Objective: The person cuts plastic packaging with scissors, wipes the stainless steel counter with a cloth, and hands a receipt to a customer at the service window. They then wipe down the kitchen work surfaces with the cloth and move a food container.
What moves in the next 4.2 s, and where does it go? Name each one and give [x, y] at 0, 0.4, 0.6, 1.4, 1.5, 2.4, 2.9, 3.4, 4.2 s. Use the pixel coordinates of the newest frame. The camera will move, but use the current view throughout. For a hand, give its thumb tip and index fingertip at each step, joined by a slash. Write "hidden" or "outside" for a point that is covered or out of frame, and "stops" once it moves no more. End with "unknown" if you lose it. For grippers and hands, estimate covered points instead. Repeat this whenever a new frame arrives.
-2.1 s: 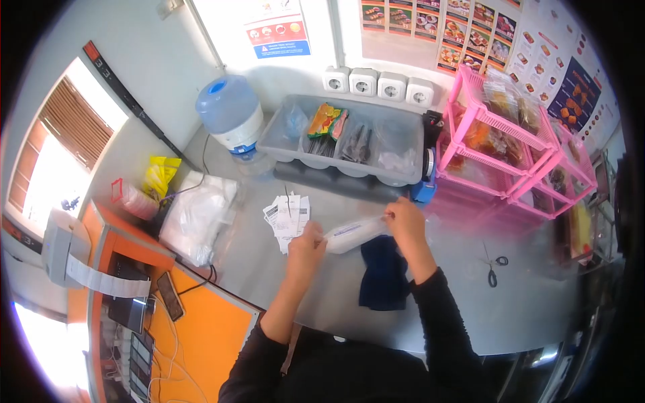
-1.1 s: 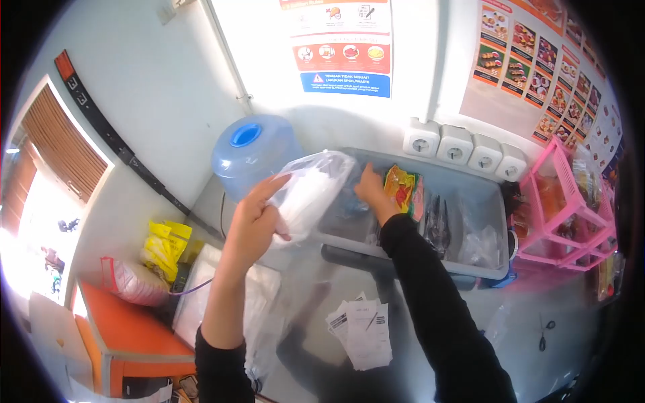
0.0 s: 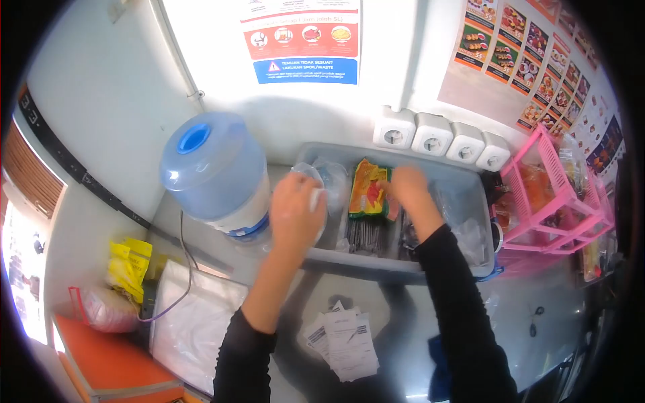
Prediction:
clear bag of white plastic cutlery: [314, 201] [307, 206] [307, 206] [307, 206] [307, 206] [309, 219] [297, 188] [299, 207] [299, 207]
green and yellow packet: [371, 189] [374, 183] [384, 178] [429, 314] [425, 295] [342, 170] [340, 177] stops
left hand: [322, 196]/[317, 186] [383, 208]/[386, 199] [375, 185]/[379, 175] [418, 312]/[407, 298] [412, 289]/[401, 277] [315, 197]/[316, 188] [328, 226]/[333, 216] [345, 238]/[332, 235] [406, 254]/[409, 239]
right hand: [382, 183]/[394, 183] [399, 184]/[402, 185] [416, 183]/[415, 182] [444, 339]/[438, 339] [450, 334]/[444, 331] [352, 184]/[349, 176] [363, 204]/[359, 197] [391, 233]/[388, 219] [471, 241]/[471, 238]

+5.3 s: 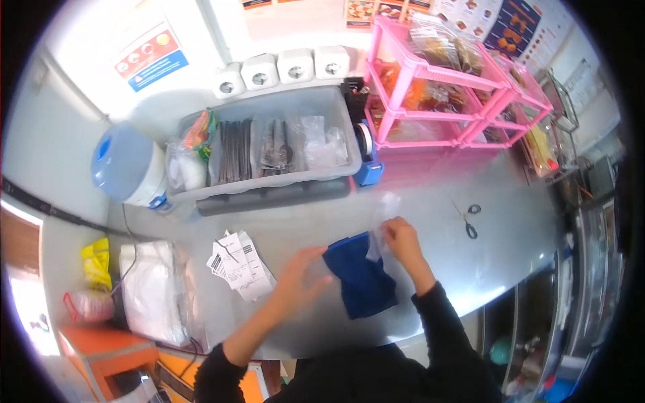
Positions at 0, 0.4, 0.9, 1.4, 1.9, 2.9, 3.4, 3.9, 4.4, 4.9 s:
dark blue cloth: [360, 275] [360, 275] [360, 275] [360, 275] [356, 270] [458, 303] [303, 307] outside outside hidden
stack of receipts on a spike: [240, 264] [240, 264] [237, 236] [234, 224] stops
clear plastic scrap: [382, 226] [289, 296] [270, 287] [252, 278] [237, 269] hidden hidden hidden hidden hidden
left hand: [326, 275]/[323, 249] [288, 313]/[296, 311] [259, 252]/[221, 238] [224, 287]/[219, 301] [247, 265]/[226, 259] [315, 224]/[319, 215] [346, 341]/[342, 331] outside outside outside
right hand: [380, 238]/[379, 230] [407, 236]/[419, 214] [473, 235]/[472, 213] [369, 65]/[366, 56] [338, 301]/[340, 264] [445, 310]/[454, 294] [316, 285]/[306, 269] [287, 339]/[269, 324] outside outside

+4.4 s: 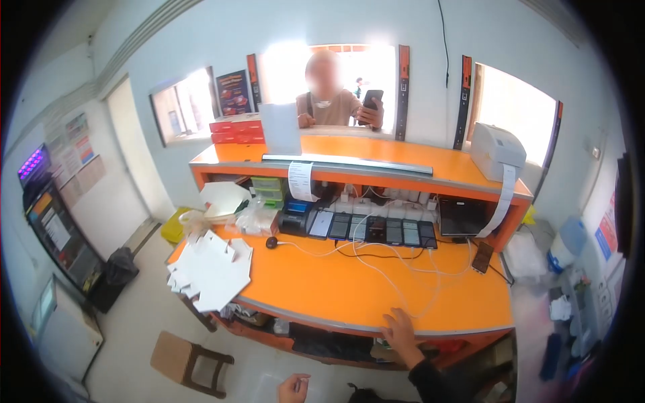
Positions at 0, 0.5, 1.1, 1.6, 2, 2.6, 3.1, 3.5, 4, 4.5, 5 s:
long printed receipt: [300, 180] [300, 180] [300, 180] [300, 180] [300, 180] [293, 184] [348, 142] [355, 148] [340, 145] [356, 138] hidden
left hand: [306, 378]/[308, 376] [277, 292]/[273, 288] [273, 290]/[271, 289] [273, 291]/[270, 291] [273, 289]/[270, 289] [282, 203]/[282, 194] [325, 144]/[325, 148] [331, 148]/[331, 146] [318, 143]/[317, 136] [368, 307]/[370, 307] [500, 381]/[500, 382]
right hand: [384, 329]/[387, 317] [376, 316]/[379, 305] [362, 296]/[366, 288] [321, 177]/[318, 170] [317, 177]/[318, 174] [304, 179]/[304, 178] [380, 131]/[395, 132] [382, 150]/[384, 141] [354, 152]/[359, 156] [411, 318]/[424, 316] [537, 369]/[540, 366]

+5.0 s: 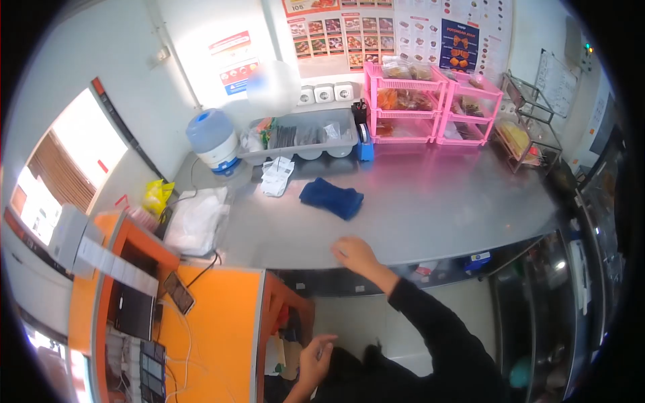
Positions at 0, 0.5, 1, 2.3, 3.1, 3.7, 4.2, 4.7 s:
dark blue cloth: [332, 198] [362, 176] [392, 176] [437, 160] [420, 165] [498, 187] [471, 181] [492, 159]
left hand: [328, 345]/[332, 339] [332, 211]/[332, 210] [370, 171]/[372, 158] [370, 173]/[366, 171] [399, 174]/[397, 175] [398, 174]/[397, 176] [444, 174]/[442, 176] [444, 178]/[444, 177]
right hand: [336, 252]/[335, 246] [358, 180]/[358, 167] [385, 170]/[386, 159] [435, 151]/[436, 144] [421, 161]/[417, 154] [499, 181]/[501, 173] [471, 177]/[469, 170] [491, 150]/[493, 144]

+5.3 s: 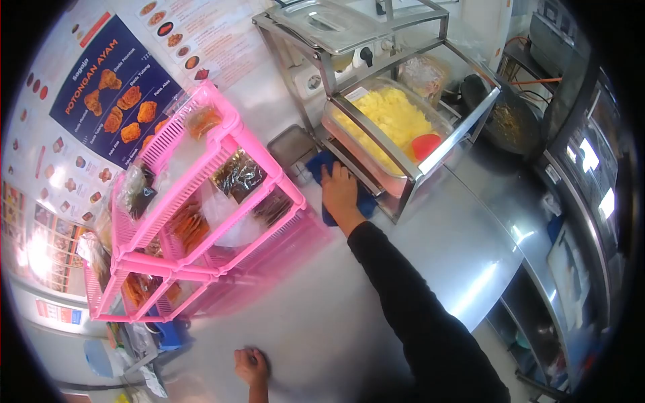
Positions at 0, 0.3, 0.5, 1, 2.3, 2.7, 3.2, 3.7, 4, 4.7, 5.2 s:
dark blue cloth: [340, 187] [370, 237] [391, 252] [401, 306] [459, 183] [503, 188] [522, 224] [516, 325] [390, 317] [382, 314] [382, 314]
clear container of yellow food: [387, 130] [387, 130] [387, 130] [387, 130] [387, 130] [387, 130] [387, 130] [387, 130] [387, 130] [387, 130] [432, 164]
left hand: [255, 352]/[253, 355] [254, 352]/[253, 356] [254, 354]/[254, 357] [267, 350]/[266, 351] [324, 339]/[322, 341] [334, 334]/[327, 337] [325, 340]/[323, 341] [325, 342]/[322, 345] [320, 342]/[317, 344] [411, 213]/[403, 214] [409, 211]/[400, 214]
right hand: [323, 188]/[325, 171] [352, 232]/[360, 210] [388, 259]/[393, 239] [404, 318]/[399, 302] [463, 171]/[461, 156] [511, 172]/[514, 163] [533, 221]/[539, 214] [519, 323]/[523, 309] [413, 315]/[408, 298] [434, 167]/[424, 157] [482, 201]/[475, 193]

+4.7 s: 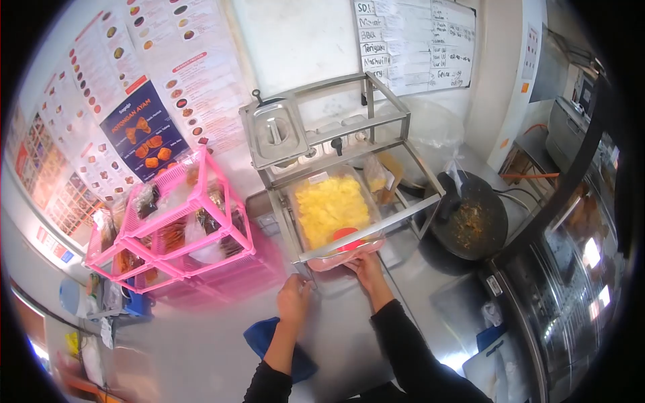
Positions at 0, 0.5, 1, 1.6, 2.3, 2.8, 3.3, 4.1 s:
clear container of yellow food: [334, 214] [351, 253] [374, 309] [368, 293] stops
translucent plastic-covered bucket: [428, 133] [428, 133] [428, 133] [428, 133] [428, 133] [453, 114] [494, 81] [150, 355]
right hand: [357, 255]/[355, 244] [387, 295]/[384, 286] [408, 349]/[408, 333] [398, 338]/[390, 342] unknown

